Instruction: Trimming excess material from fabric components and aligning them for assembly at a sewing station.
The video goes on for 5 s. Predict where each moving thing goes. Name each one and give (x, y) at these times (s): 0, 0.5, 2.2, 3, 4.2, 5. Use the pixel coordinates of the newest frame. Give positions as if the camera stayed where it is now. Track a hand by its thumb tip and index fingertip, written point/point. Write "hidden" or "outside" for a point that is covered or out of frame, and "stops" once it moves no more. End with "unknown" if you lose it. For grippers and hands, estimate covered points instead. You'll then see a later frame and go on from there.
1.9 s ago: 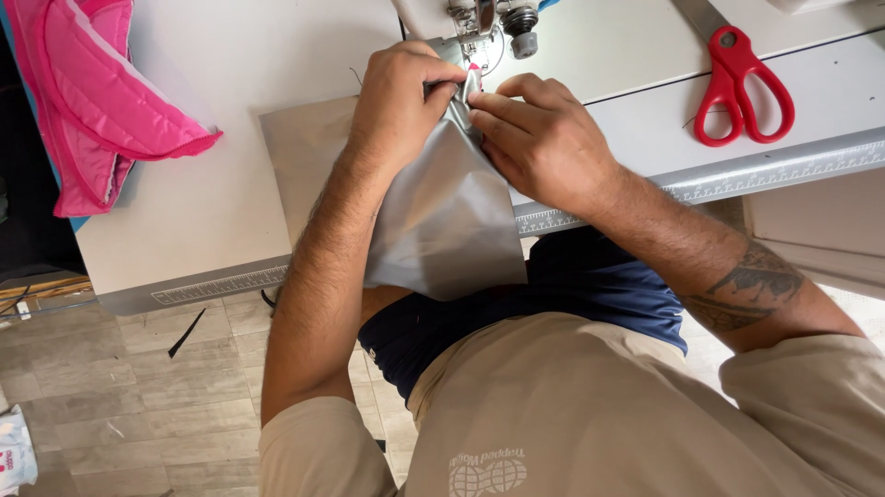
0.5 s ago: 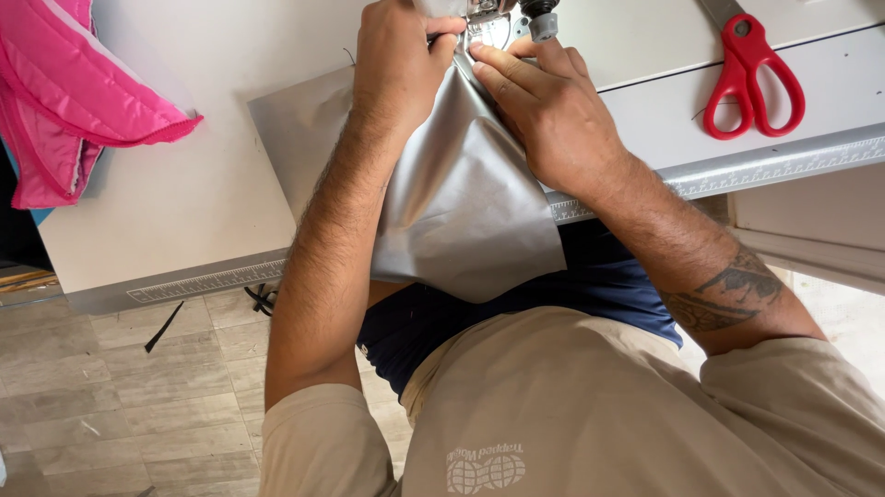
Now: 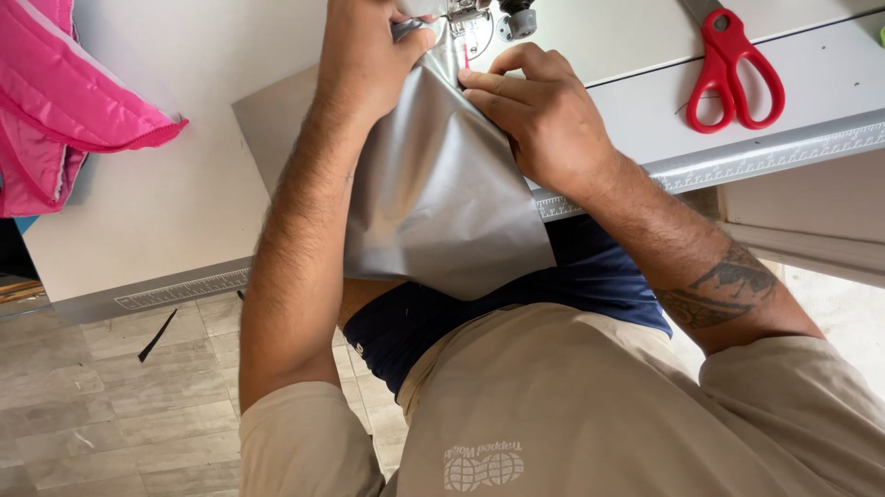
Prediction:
pink zippered pouch panel with silver lining: (408, 179) (392, 199) (384, 179) (388, 175) (392, 183) (347, 167)
left hand: (424, 30)/(424, 22) (436, 85)/(453, 65) (404, 12)/(403, 10) (438, 20)/outside unknown
right hand: (475, 101)/(462, 87) (471, 99)/(465, 98) (477, 106)/(460, 102) (477, 100)/(459, 100) (495, 102)/(463, 103) (493, 245)/(512, 254)

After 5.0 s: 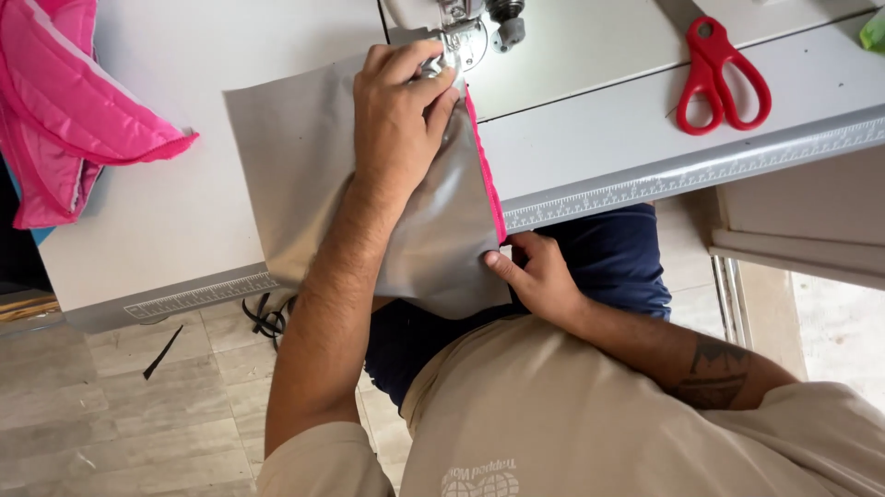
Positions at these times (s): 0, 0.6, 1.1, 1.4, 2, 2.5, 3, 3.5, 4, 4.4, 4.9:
pink zippered pouch panel with silver lining: (346, 179) (345, 188) (352, 191) (353, 189) (353, 175) (358, 170) (358, 172) (368, 172) (362, 194) (365, 186) (362, 186)
left hand: (452, 86)/(451, 76) (452, 83)/(451, 70) (454, 84)/(447, 85) (453, 79)/(449, 83) (468, 98)/(451, 71) (473, 99)/(451, 74) (473, 98)/(455, 69) (470, 99)/(454, 68) (474, 113)/(455, 87) stops
right hand: (488, 253)/(507, 262) (504, 249)/(531, 281) (514, 250)/(535, 280) (519, 251)/(544, 272) unknown

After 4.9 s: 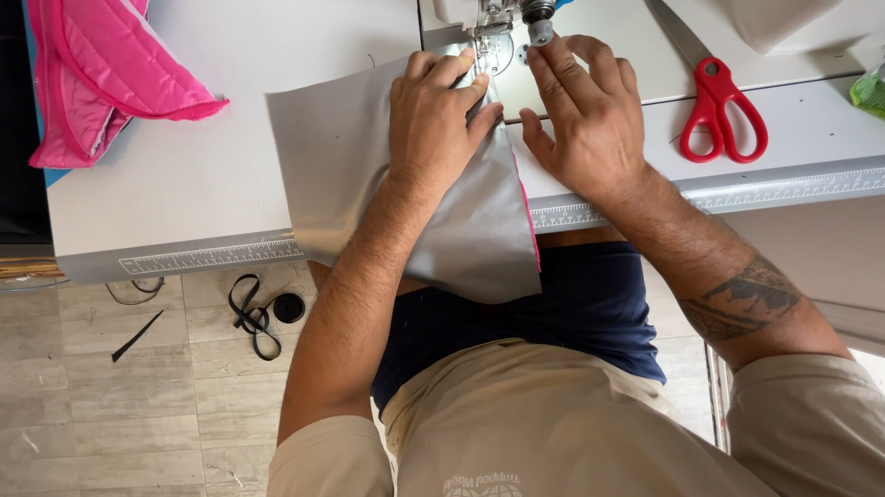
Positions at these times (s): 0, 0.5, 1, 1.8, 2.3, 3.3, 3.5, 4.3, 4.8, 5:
pink zippered pouch panel with silver lining: (382, 166) (381, 168) (381, 166) (381, 167) (382, 155) (378, 135) (381, 129) (384, 128) (377, 101) (376, 90)
left hand: (498, 108)/(482, 85) (498, 109)/(482, 88) (498, 115)/(482, 84) (489, 139)/(487, 118) (480, 138)/(488, 123) (500, 181)/(492, 137) (521, 217)/(495, 173) (535, 247)/(499, 199) (524, 210)/(488, 156) (521, 206)/(488, 141)
right hand: (527, 101)/(532, 50) (527, 101)/(532, 52) (524, 131)/(516, 124) (518, 175)/(501, 151) (511, 175)/(497, 155) (513, 186)/(499, 165) (520, 206)/(503, 184) (517, 203)/(499, 177) (508, 162)/(487, 133) (513, 148)/(490, 119)

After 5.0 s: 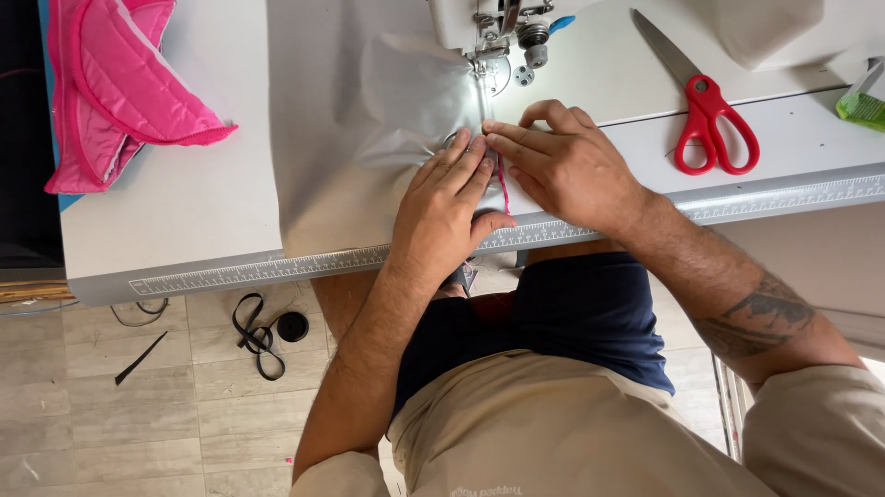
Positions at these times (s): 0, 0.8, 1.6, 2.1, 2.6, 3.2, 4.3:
pink zippered pouch panel with silver lining: (380, 113) (382, 110) (372, 75) (373, 78) (370, 77) (358, 57) (350, 60)
left hand: (523, 221)/(489, 159) (527, 240)/(493, 182) (515, 195)/(485, 122) (523, 204)/(491, 150) (519, 195)/(482, 139) (505, 159)/(473, 101) (505, 149)/(482, 97)
right hand: (513, 165)/(490, 138) (518, 190)/(497, 171) (526, 156)/(507, 145) (517, 161)/(496, 146) (509, 170)/(491, 145) (496, 165)/(490, 124) (504, 150)/(528, 78)

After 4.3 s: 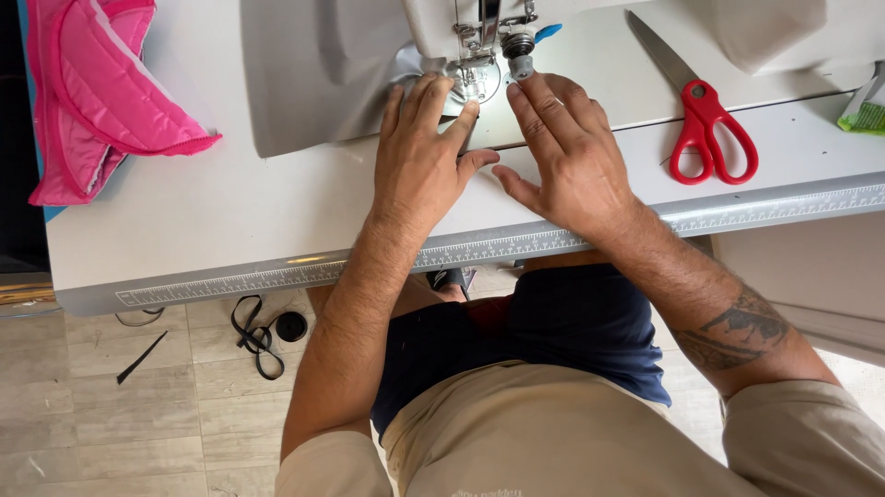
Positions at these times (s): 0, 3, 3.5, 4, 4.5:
pink zippered pouch panel with silver lining: (332, 69) (302, 180) (301, 177) (287, 176) (296, 157)
red-handled scissors: (700, 101) (700, 101) (717, 144) (589, 209) (601, 223)
left hand: (494, 158)/(470, 106) (477, 244)/(434, 191) (473, 178)/(460, 194) (472, 164)/(470, 170) (432, 180)/(453, 156)
right hand: (492, 162)/(514, 90) outside (733, 193)/(740, 151) (617, 254)/(602, 190) (607, 280)/(605, 216)

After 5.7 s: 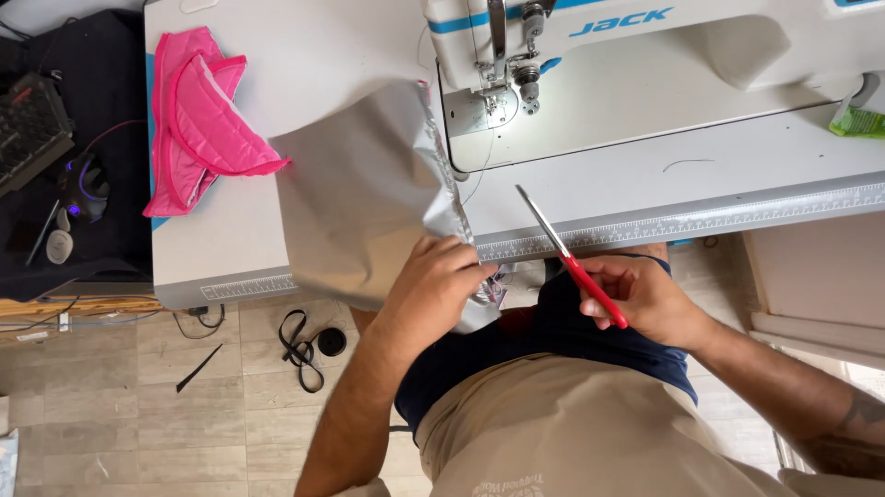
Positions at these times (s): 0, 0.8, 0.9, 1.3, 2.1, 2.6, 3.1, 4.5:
pink zippered pouch panel with silver lining: (373, 200) (432, 268) (443, 272) (439, 267) (461, 308) (522, 366) (437, 325) (371, 417)
red-handled scissors: (570, 262) (537, 277) (525, 270) (552, 251) (663, 170) stops
left hand: (485, 267)/(491, 262) (451, 194)/(439, 198) (457, 205)/(445, 209) (436, 197)/(425, 201) (436, 279)/(429, 279) (459, 343)/(349, 251) (418, 275)/(398, 245) (395, 409)/(346, 374)
right hand: (576, 312)/(567, 270) (550, 307)/(530, 299) (540, 297)/(521, 296) (554, 300)/(549, 273) (491, 288)/(491, 269) (499, 250)/(503, 246) (464, 381)/(476, 275) (447, 383)/(438, 352)

